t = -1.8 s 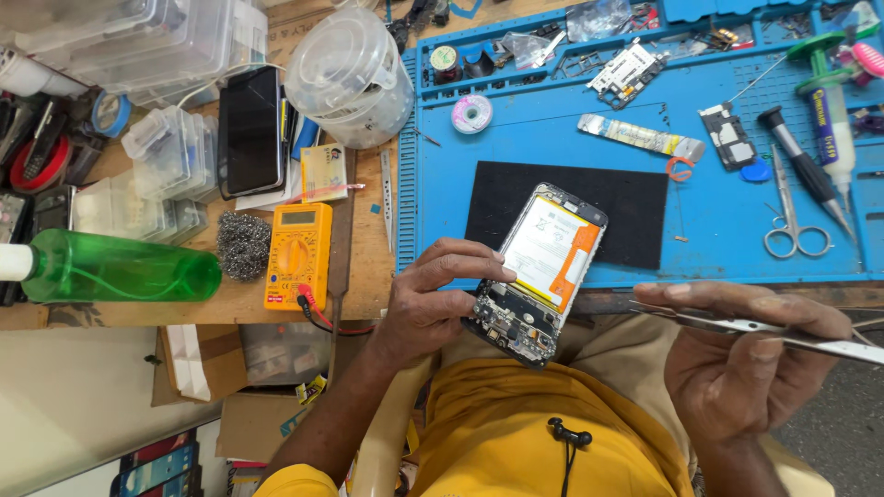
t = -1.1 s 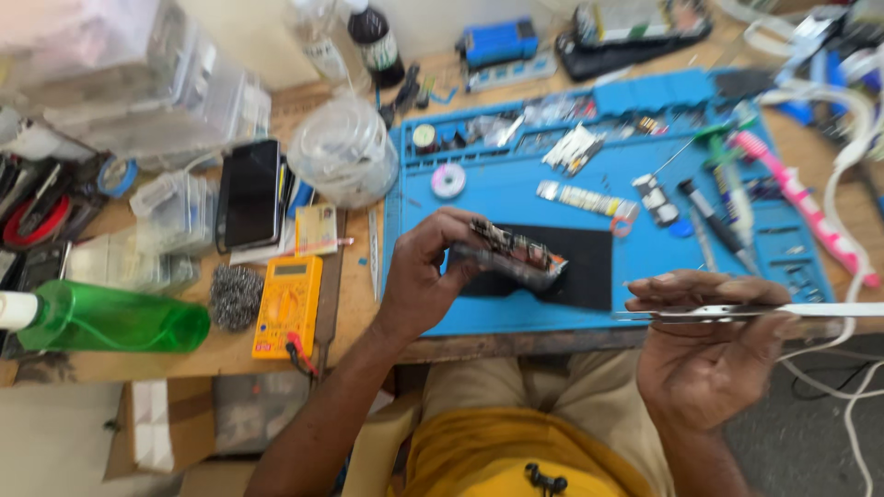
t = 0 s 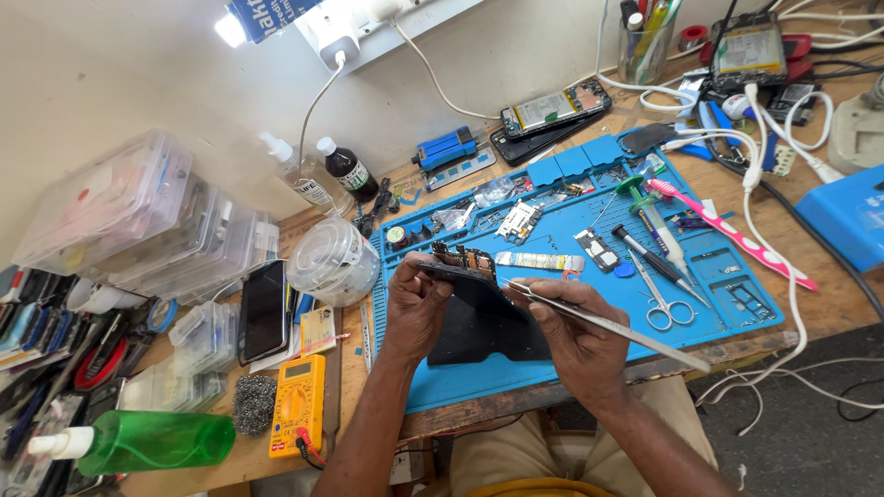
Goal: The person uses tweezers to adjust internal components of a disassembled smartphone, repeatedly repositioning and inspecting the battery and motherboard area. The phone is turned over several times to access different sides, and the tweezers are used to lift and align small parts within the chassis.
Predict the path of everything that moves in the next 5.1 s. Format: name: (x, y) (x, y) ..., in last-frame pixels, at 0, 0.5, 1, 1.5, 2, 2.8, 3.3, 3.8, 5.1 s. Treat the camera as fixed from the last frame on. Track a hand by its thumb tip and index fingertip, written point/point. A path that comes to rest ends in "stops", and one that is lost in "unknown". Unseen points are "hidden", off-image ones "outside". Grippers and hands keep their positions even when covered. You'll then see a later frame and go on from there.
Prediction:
long metal tweezers: (608, 324) (599, 348) (599, 351) (598, 353) (602, 348) (602, 344) stops
left hand: (447, 286)/(437, 268) (451, 306)/(436, 288) (452, 310)/(438, 294) (452, 311)/(439, 294) (454, 310)/(440, 293) (454, 308)/(442, 290) stops
right hand: (537, 306)/(535, 286) (527, 328)/(529, 309) (520, 331)/(524, 310) (520, 330)/(525, 312) (526, 326)/(528, 310) (528, 322)/(528, 308) stops

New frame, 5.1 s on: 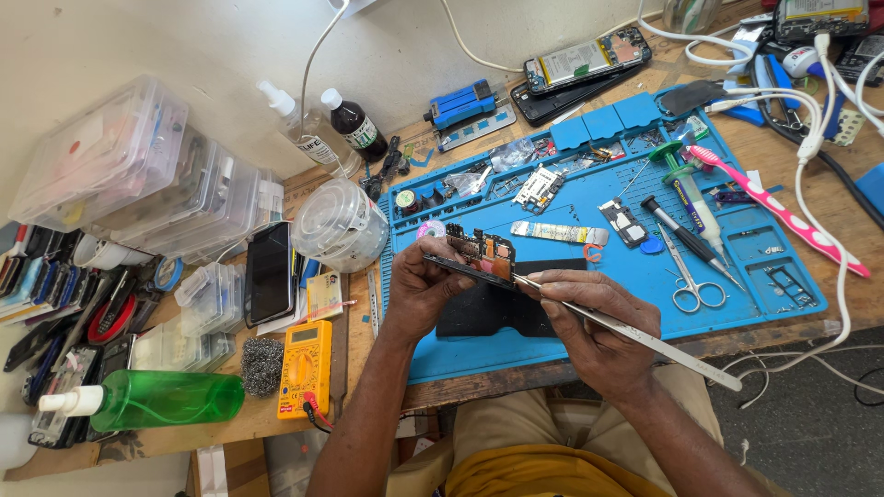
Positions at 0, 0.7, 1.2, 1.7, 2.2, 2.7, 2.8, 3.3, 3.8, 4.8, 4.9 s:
disassembled smartphone with exposed battery: (479, 266) (481, 265) (481, 265) (482, 264) (483, 264) (485, 262) (485, 263) (493, 264) (511, 290) (555, 286) (553, 285)
long metal tweezers: (626, 330) (629, 330) (628, 330) (628, 329) (631, 329) (633, 329) (633, 329) (665, 344) (591, 326) (624, 310) (623, 306)
left hand: (469, 280)/(457, 262) (470, 280)/(457, 261) (469, 280)/(458, 261) (469, 278)/(457, 261) (471, 277)/(458, 259) (472, 277)/(458, 259) (472, 276)/(459, 259) (481, 279)/(466, 258) (497, 312)/(483, 302) (508, 354)/(498, 324) (510, 352)/(494, 317)
right hand: (548, 300)/(547, 288) (549, 300)/(548, 288) (549, 300)/(549, 288) (549, 298)/(549, 288) (551, 297)/(549, 287) (550, 295)/(551, 286) (550, 296)/(551, 286) (602, 290)/(601, 267) (554, 292)/(549, 275) (580, 277)/(580, 274) (577, 277)/(578, 274)

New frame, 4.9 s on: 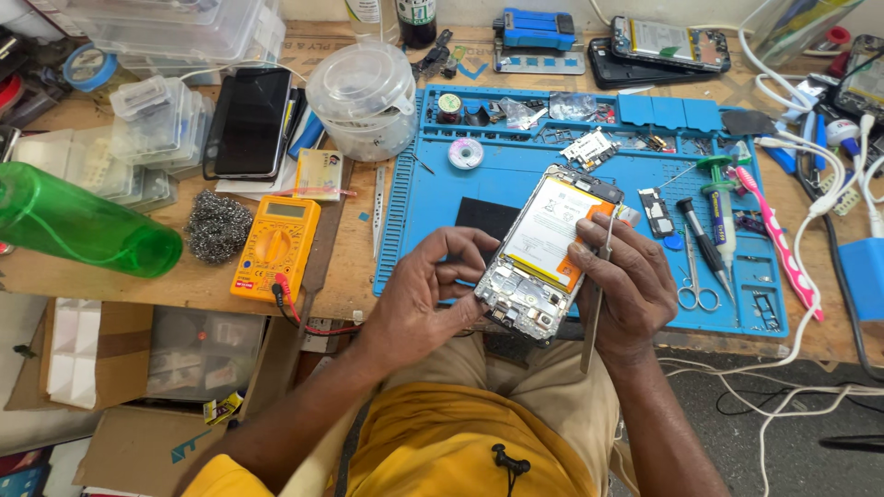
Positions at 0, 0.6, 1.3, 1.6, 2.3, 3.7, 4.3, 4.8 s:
disassembled smartphone with exposed battery: (548, 251) (540, 255) (544, 269) (568, 271) (563, 253) (548, 233) (518, 218) (497, 213)
long metal tweezers: (598, 290) (589, 287) (595, 292) (610, 299) (602, 293) (611, 293) (644, 330) (631, 334)
left hand: (490, 300)/(486, 263) (498, 279)/(525, 259) (529, 264)/(536, 251) (550, 266)/(577, 239) (528, 247)/(533, 220) (498, 282)/(509, 232) (476, 272)/(479, 219) (477, 279)/(467, 221)
right hand: (565, 252)/(571, 249) (559, 250)/(561, 242) (569, 261)/(563, 239) (569, 264)/(581, 242) (569, 257)/(578, 239) (586, 256)/(597, 247) (588, 295)/(587, 275) (562, 299)/(571, 279)

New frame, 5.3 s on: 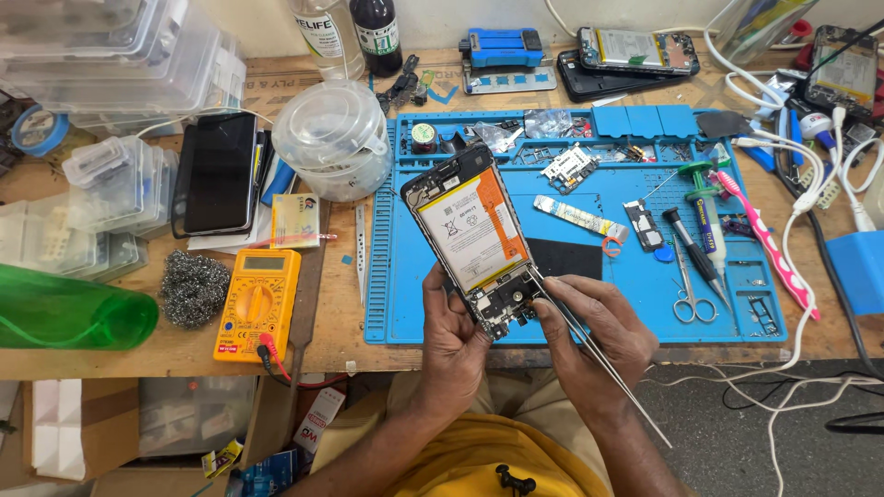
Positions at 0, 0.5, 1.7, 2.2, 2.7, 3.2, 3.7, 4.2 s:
long metal tweezers: (599, 356) (597, 361) (617, 346) (615, 342) stops

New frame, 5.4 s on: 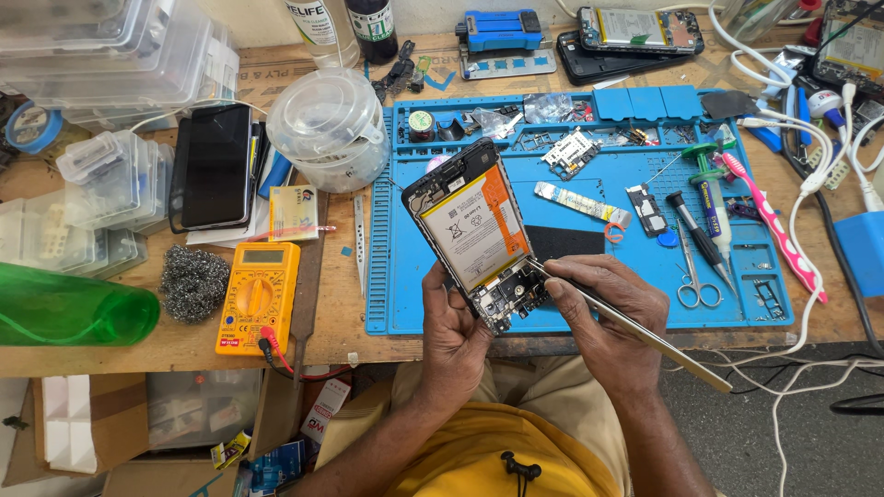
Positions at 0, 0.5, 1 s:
disassembled smartphone with exposed battery: (475, 235) (475, 233) (493, 219)
long metal tweezers: (627, 324) (627, 322) (658, 308)
left hand: (497, 312)/(453, 253) (497, 311)/(452, 251) (484, 282)/(467, 221)
right hand: (551, 283)/(554, 263) (555, 283)/(557, 265) (594, 267)/(600, 240)

